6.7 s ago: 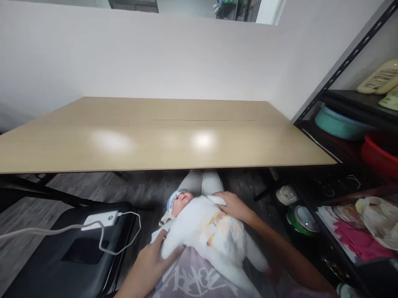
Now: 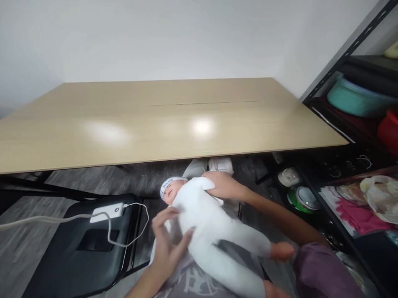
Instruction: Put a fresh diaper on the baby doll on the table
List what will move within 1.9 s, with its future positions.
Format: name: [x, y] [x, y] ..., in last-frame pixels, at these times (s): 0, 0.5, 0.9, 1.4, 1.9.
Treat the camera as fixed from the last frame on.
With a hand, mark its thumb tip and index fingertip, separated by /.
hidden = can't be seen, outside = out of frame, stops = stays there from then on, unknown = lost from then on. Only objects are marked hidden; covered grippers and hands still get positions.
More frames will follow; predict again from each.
baby doll in white outfit and cap: [203, 217] [203, 203] [205, 162] [200, 133] [195, 111]
left hand: [190, 229]/[177, 218] [172, 213]/[158, 198] [179, 163]/[171, 150] [175, 133]/[168, 130] [177, 111]/[168, 109]
right hand: [205, 187]/[202, 184] [217, 169]/[208, 163] [227, 145]/[231, 143] [220, 125]/[224, 124] [214, 109]/[218, 108]

